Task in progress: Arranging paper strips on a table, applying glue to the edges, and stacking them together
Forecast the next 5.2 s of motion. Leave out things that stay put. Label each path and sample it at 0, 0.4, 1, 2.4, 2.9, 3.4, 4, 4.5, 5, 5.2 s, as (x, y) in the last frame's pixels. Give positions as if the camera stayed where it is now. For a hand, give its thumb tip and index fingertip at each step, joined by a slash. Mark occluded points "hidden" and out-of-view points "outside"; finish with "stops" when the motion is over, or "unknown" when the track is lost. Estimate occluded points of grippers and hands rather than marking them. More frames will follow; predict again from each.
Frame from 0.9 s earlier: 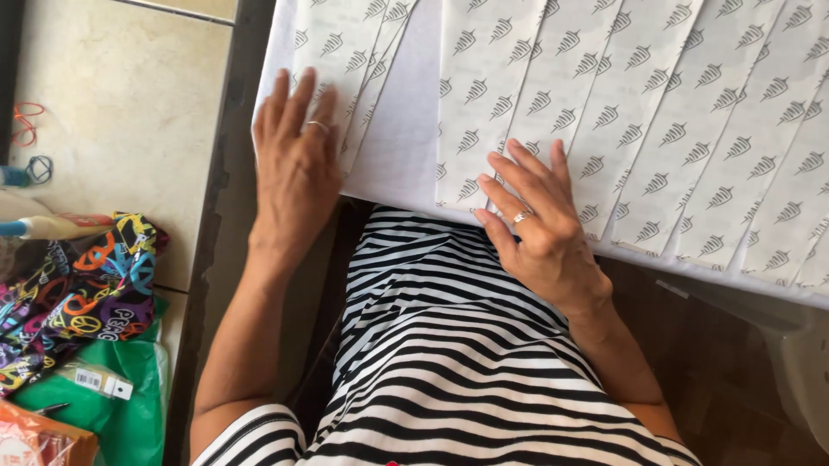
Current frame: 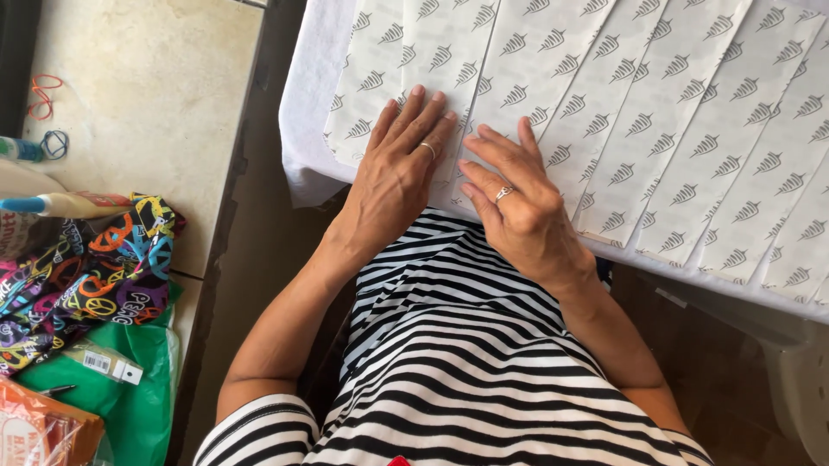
white leaf-print paper strip: (443, 71) (440, 78) (462, 79) (466, 68) (458, 63) (453, 58) stops
white leaf-print paper strip: (404, 94) (404, 94) (404, 94) (404, 94) (387, 75) stops
white leaf-print paper strip: (369, 67) (369, 67) (369, 67) (383, 57) (354, 53) (346, 56) (344, 49) stops
left hand: (432, 149)/(453, 113) (438, 198)/(441, 156) (433, 199)/(440, 161) (345, 131)/(358, 106) (318, 130)/(325, 105) (360, 175)/(361, 165) (361, 166)/(352, 164) (363, 170)/(353, 170) (368, 163)/(355, 153) (365, 167)/(353, 160)
right hand: (463, 180)/(461, 161) (455, 213)/(482, 170) (464, 212)/(486, 170) (448, 182)/(436, 179) (378, 188)/(375, 150) (373, 182)/(383, 171) (374, 170)/(385, 172) (375, 173)/(385, 175) (379, 170)/(391, 173) (373, 177)/(384, 174)

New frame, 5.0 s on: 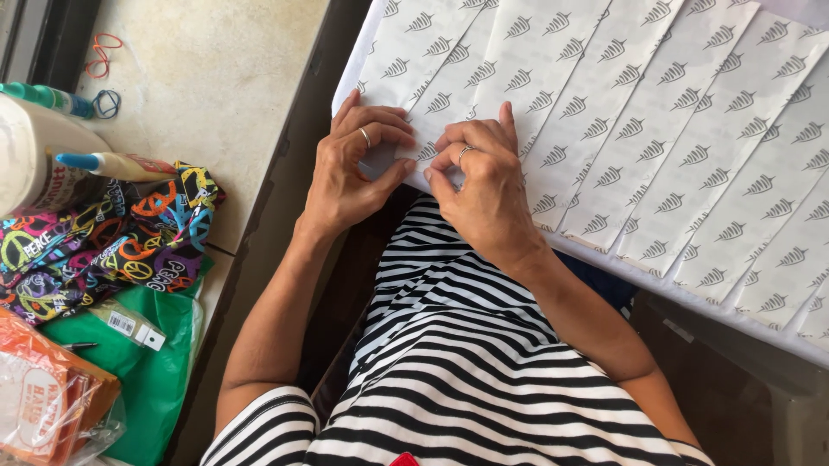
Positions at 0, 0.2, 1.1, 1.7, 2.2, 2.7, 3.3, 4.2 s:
white leaf-print paper strip: (455, 80) (453, 79) (453, 67) (450, 59) (439, 53) stops
white leaf-print paper strip: (414, 49) (414, 49) (414, 49) (414, 49) (412, 39) (414, 45) (402, 33) (398, 36)
left hand: (420, 161)/(409, 151) (417, 165)/(406, 156) (398, 158)/(398, 157) (377, 158)/(375, 142) (348, 144)/(351, 106) (346, 141)/(349, 123) (347, 134)/(343, 125) (346, 128)/(345, 126)
right hand: (427, 170)/(440, 174) (420, 176)/(433, 175) (429, 173)/(429, 169) (431, 174)/(424, 162) (365, 153)/(372, 130) (368, 148)/(370, 147) (378, 147)/(382, 148) (365, 164)/(372, 148)

